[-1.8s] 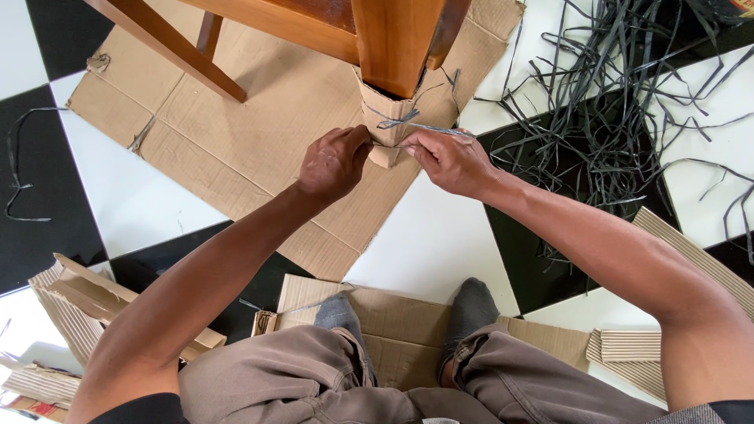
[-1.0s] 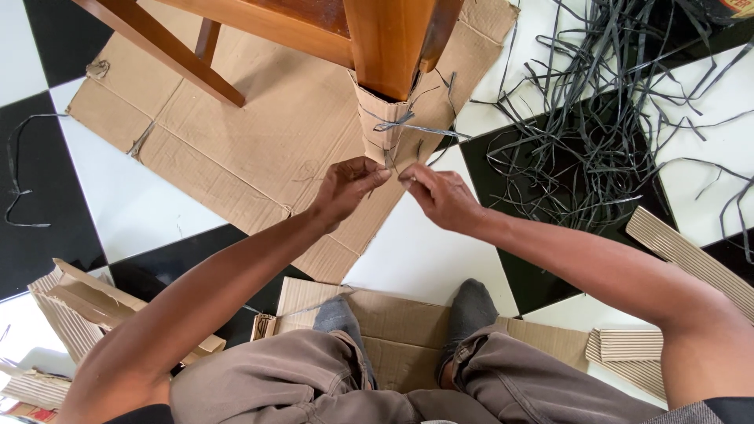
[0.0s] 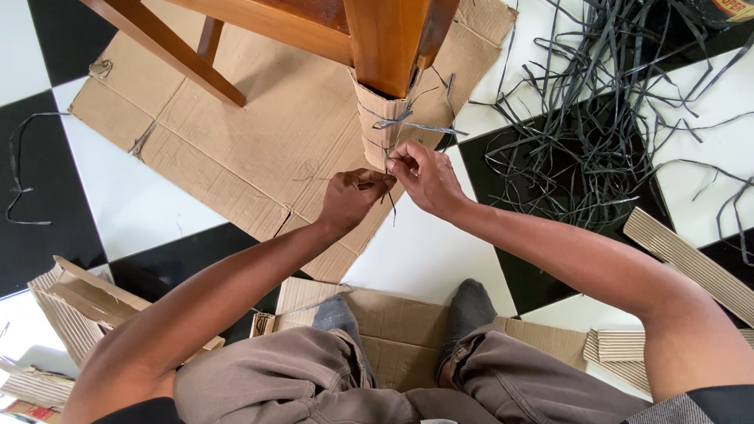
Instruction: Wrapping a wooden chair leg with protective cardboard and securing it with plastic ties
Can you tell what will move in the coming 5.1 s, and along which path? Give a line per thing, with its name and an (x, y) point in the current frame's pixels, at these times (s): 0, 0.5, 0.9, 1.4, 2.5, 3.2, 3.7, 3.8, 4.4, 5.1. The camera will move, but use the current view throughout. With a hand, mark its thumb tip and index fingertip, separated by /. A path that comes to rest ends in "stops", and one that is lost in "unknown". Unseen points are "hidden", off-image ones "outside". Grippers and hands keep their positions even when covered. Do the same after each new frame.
short black plastic tie: (388, 168) (385, 164) (383, 158) stops
left hand: (388, 185)/(387, 184) (385, 178)/(383, 176) (384, 154)/(383, 162) (384, 156)/(385, 160) (380, 164)/(378, 162) (384, 165)/(381, 163) (379, 168)/(378, 167) (377, 169)/(377, 169) (359, 155)/(362, 153) (371, 169)/(373, 165)
right hand: (391, 163)/(391, 164) (388, 162)/(388, 164) (389, 160)/(388, 163) (391, 159)/(391, 158) (390, 163)/(389, 163) (390, 166)/(387, 164) (389, 167)/(386, 164) (390, 166)/(387, 164) (406, 154)/(408, 155) (406, 187)/(410, 186)

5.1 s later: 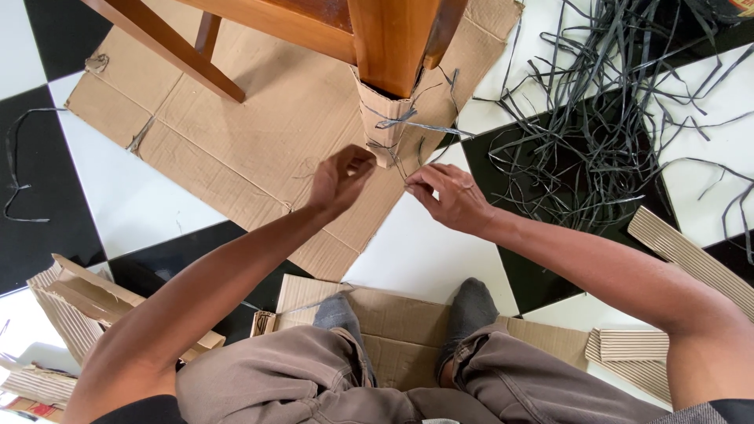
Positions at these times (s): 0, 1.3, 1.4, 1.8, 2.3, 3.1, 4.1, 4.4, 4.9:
short black plastic tie: (389, 153) (372, 150) stops
thin black plastic tie: (436, 158) (427, 174) (417, 182) (394, 195) (440, 152) (397, 143) (374, 180) (375, 183) (373, 175)
left hand: (373, 167)/(375, 163) (374, 198)/(380, 187) (381, 199)/(389, 185) (378, 195)/(381, 196) (348, 149)/(353, 131) (347, 140)/(347, 141) (378, 182)/(373, 179) (375, 188)/(372, 184) (377, 192)/(375, 188)
right hand: (408, 186)/(412, 185) (445, 185)/(433, 183) (429, 192)/(423, 192) (400, 202)/(401, 196) (423, 137)/(424, 137) (403, 141)/(401, 144) (376, 198)/(377, 200) (376, 201)/(379, 203) (371, 174)/(372, 176)

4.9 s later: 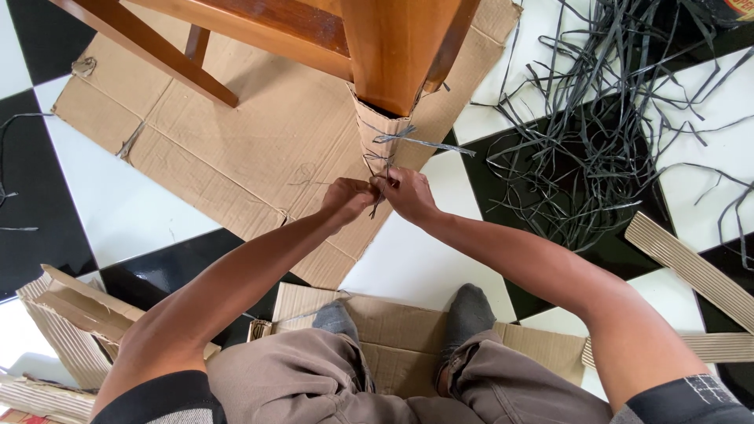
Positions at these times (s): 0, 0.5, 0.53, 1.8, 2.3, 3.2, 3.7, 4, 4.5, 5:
thin black plastic tie: (378, 183) (383, 181) (383, 181) (382, 182) (385, 180) (384, 179) (383, 182) (383, 183) (384, 168) (383, 161)
left hand: (381, 200)/(379, 196) (376, 190)/(373, 183) (376, 189)/(375, 184) (382, 187)/(384, 191) (383, 188)/(382, 185) (375, 184)/(378, 182) (373, 189)/(375, 177) (372, 193)/(376, 194) (359, 172)/(357, 172) (356, 161)/(359, 162)
right hand: (376, 182)/(377, 184) (385, 192)/(388, 197) (388, 193)/(389, 197) (394, 192)/(389, 184) (391, 183)/(392, 184) (389, 184)/(390, 181) (392, 186)/(391, 187) (392, 188)/(389, 187) (408, 169)/(410, 166) (416, 160)/(409, 159)

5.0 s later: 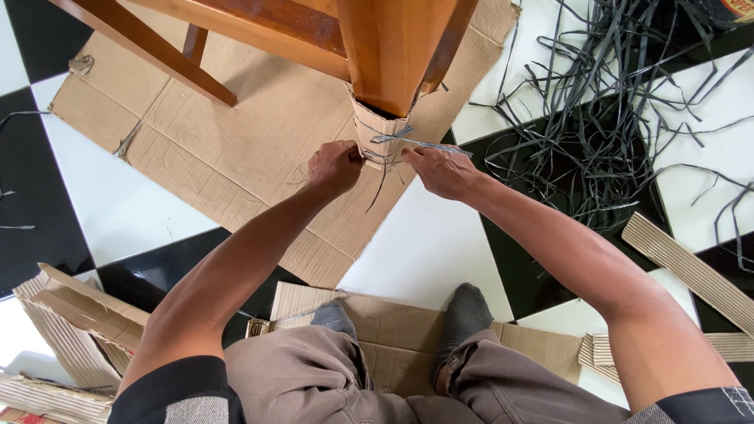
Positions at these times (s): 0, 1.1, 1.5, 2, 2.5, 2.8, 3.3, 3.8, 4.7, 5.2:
thin black plastic tie: (384, 163) (382, 185) (383, 183) (382, 183) (383, 177) stops
left hand: (357, 162)/(360, 163) (385, 189)/(383, 188) (380, 192)/(382, 189) (375, 196)/(383, 193) (370, 191)/(380, 190) (373, 186)/(377, 180) (374, 173)/(378, 175) stops
right hand: (417, 162)/(410, 160) (392, 207)/(388, 209) (388, 180)/(394, 186) (385, 181)/(390, 187) (385, 181)/(386, 184) (390, 177)/(392, 180) (389, 177)/(388, 181) (387, 181)/(387, 181) stops

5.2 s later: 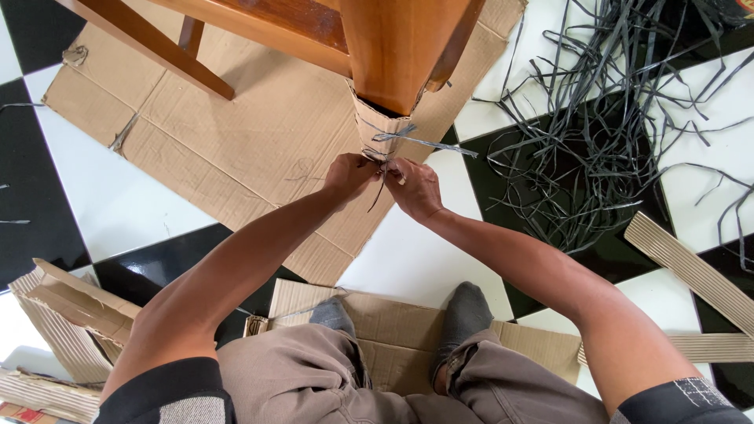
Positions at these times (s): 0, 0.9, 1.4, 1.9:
left hand: (379, 169)/(378, 173) (375, 172)/(375, 166) (367, 162)/(366, 163) (360, 156)/(362, 155)
right hand: (385, 176)/(388, 173) (387, 176)/(385, 173) (397, 177)/(395, 174) (411, 184)/(410, 182)

